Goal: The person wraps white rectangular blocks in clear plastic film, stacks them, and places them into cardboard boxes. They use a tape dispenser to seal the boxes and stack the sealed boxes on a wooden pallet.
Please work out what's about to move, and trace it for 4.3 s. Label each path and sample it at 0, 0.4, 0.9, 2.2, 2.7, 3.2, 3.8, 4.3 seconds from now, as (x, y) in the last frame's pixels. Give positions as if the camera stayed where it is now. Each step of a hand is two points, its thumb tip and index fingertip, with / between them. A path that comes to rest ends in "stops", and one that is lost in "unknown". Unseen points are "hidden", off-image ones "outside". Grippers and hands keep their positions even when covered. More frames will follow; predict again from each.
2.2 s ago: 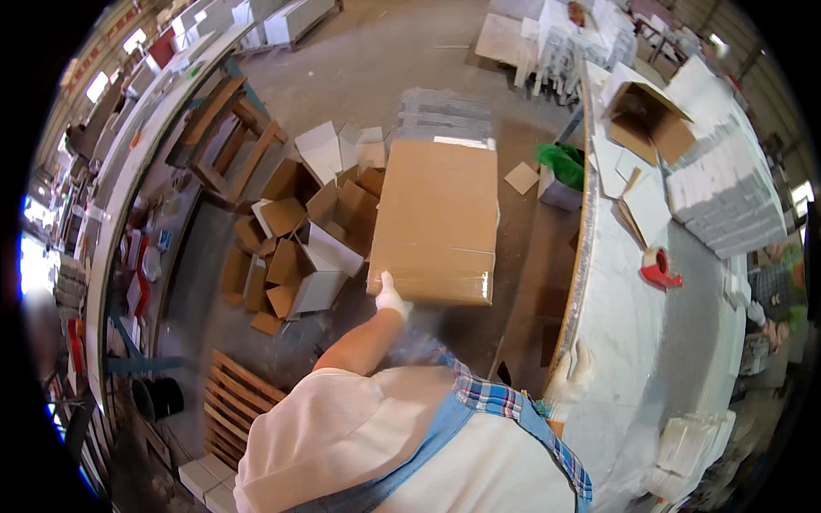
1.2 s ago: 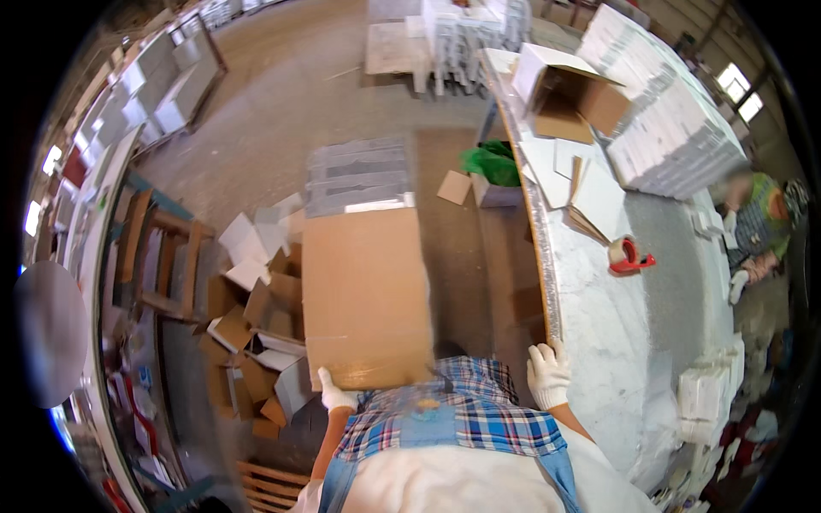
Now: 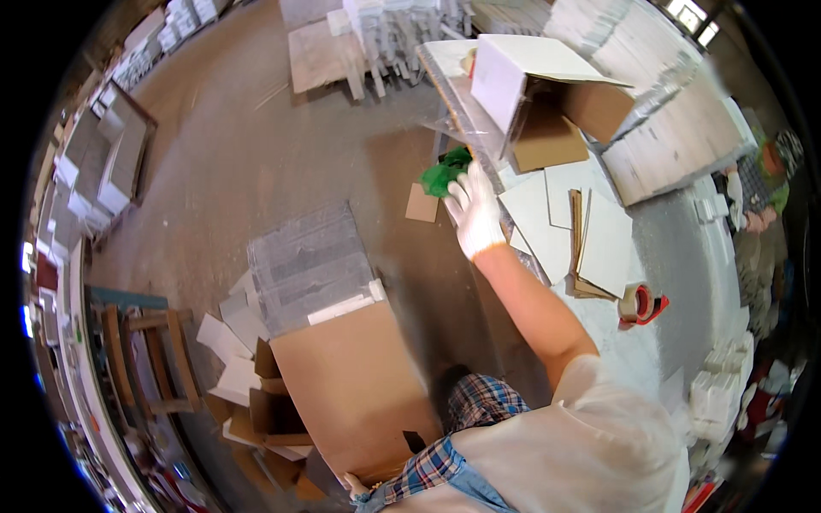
clear plastic film sheet: (459, 139) (468, 156) (472, 119) (552, 431) (591, 473) (587, 489) (604, 477) (605, 476)
left hand: (340, 454)/(355, 459) (336, 440)/(347, 445) (349, 440)/(349, 448) (531, 362)/(529, 362) (626, 416)/(622, 410) (625, 467)/(621, 460) (628, 465)/(624, 459) (637, 459)/(642, 450)
right hand: (474, 165)/(473, 167) (466, 204)/(452, 207) (484, 142)/(468, 151) (569, 486)/(569, 477) outside/(570, 512) outside (589, 485)/(596, 485) (589, 496)/(586, 489)

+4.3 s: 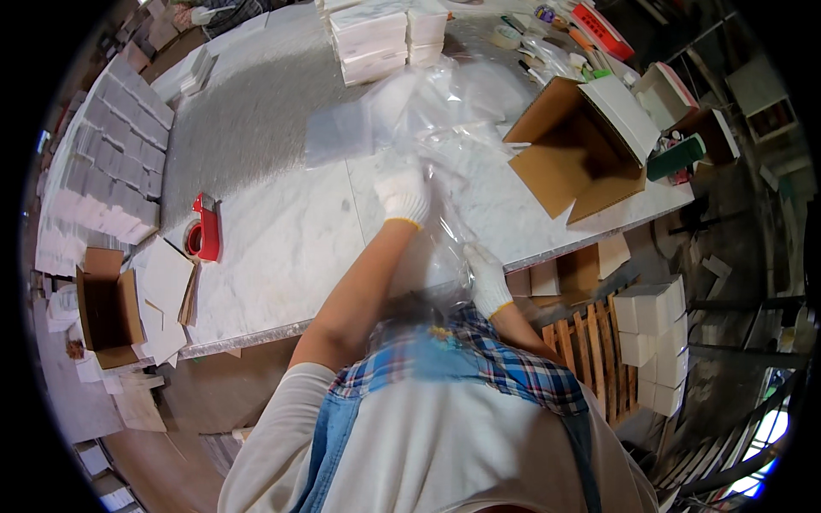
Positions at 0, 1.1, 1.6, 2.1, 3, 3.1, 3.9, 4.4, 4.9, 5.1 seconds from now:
clear plastic film sheet: (439, 224) (448, 237) (450, 236) (454, 227) (456, 196) (456, 195) (455, 204) (454, 208) (456, 199) (454, 197)
left hand: (422, 173)/(411, 166) (464, 217)/(452, 194) (474, 225)/(455, 190) (469, 238)/(466, 218) (487, 261)/(479, 223) (486, 258)/(478, 221) (470, 231)/(466, 198) (465, 287)/(471, 262) (473, 242)/(474, 222) (473, 244)/(473, 223)
right hand: (467, 247)/(460, 246) (472, 308)/(468, 310) (465, 290)/(460, 290) (463, 296)/(460, 291) (519, 272)/(523, 279) (514, 265)/(518, 267) (446, 209)/(442, 191) (441, 199)/(437, 172) (463, 190)/(480, 173) (460, 186)/(460, 178)

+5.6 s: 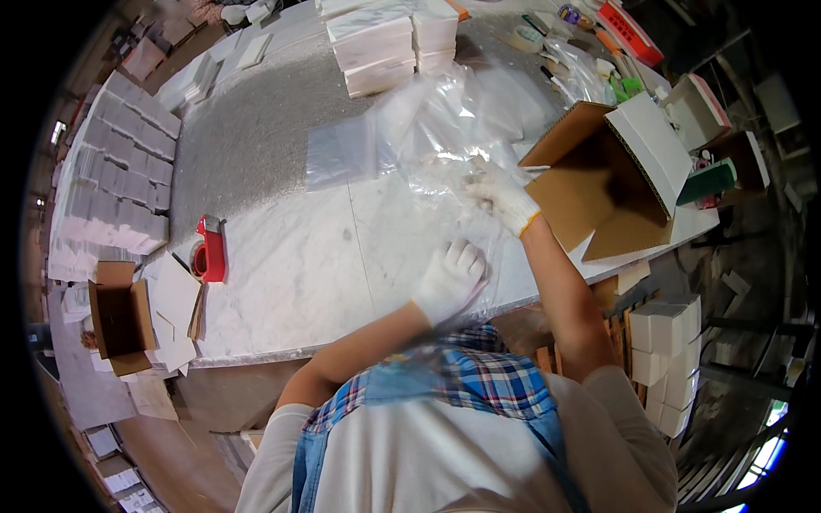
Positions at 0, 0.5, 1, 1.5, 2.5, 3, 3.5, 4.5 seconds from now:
clear plastic film sheet: (455, 224) (459, 217) (466, 214) (468, 224) (468, 224) (468, 224) (468, 224) (470, 204)
white marble block with gray veins: (369, 18) (369, 18) (369, 18) (369, 18) (374, 22) (413, 112) (469, 226) (468, 231)
left hand: (482, 282)/(481, 257) (491, 282)/(492, 244) (492, 287)/(496, 249) (406, 79)/(397, 42) (359, 47)/(356, 23) (392, 137)/(388, 107) (458, 252)/(460, 202) (429, 188)/(419, 152)
right hand: (467, 190)/(466, 165) (483, 169)/(490, 142) (482, 191)/(481, 172) (480, 195)/(481, 175) (481, 193)/(482, 170) (484, 190)/(480, 169) (492, 185)/(487, 153) (493, 184)/(496, 180)

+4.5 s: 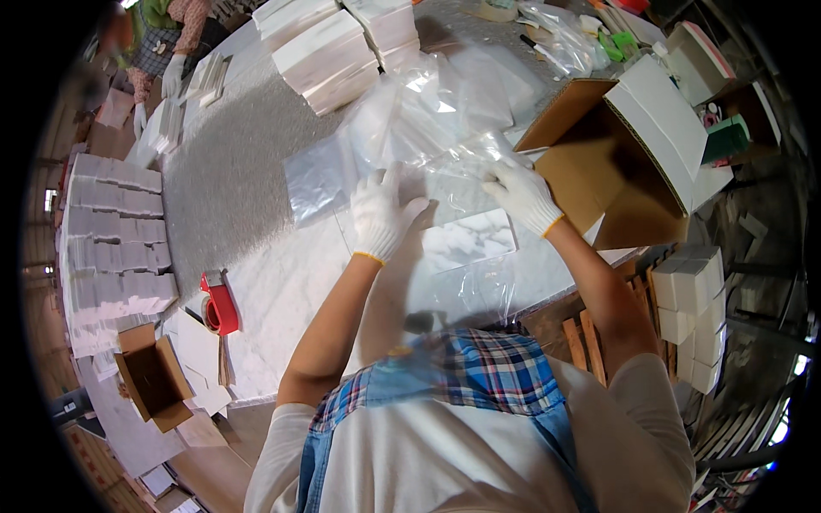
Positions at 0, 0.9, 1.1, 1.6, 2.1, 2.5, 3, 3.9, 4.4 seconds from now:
clear plastic film sheet: (464, 224) (482, 273) (482, 277) (476, 274) (471, 266) (469, 262) (469, 263) (481, 289) (483, 290)
white rectangular marble block: (316, 41) (316, 41) (316, 41) (316, 41) (316, 41) (325, 38) (308, 45) (477, 229) (481, 230)
left hand: (420, 202)/(401, 165) (445, 252)/(449, 245) (444, 264)/(447, 257) (437, 268)/(436, 258) (395, 208)/(394, 179) (321, 64)/(316, 31) (320, 77)/(296, 59) (466, 259)/(456, 209) (465, 256)/(460, 204)
right hand: (489, 184)/(492, 177) (498, 229)/(491, 217) (504, 247)/(498, 240) (508, 255)/(498, 246) (511, 264)/(502, 251) (511, 264)/(505, 254) (509, 267)/(500, 254) (504, 327)/(509, 318) (480, 338)/(476, 337)

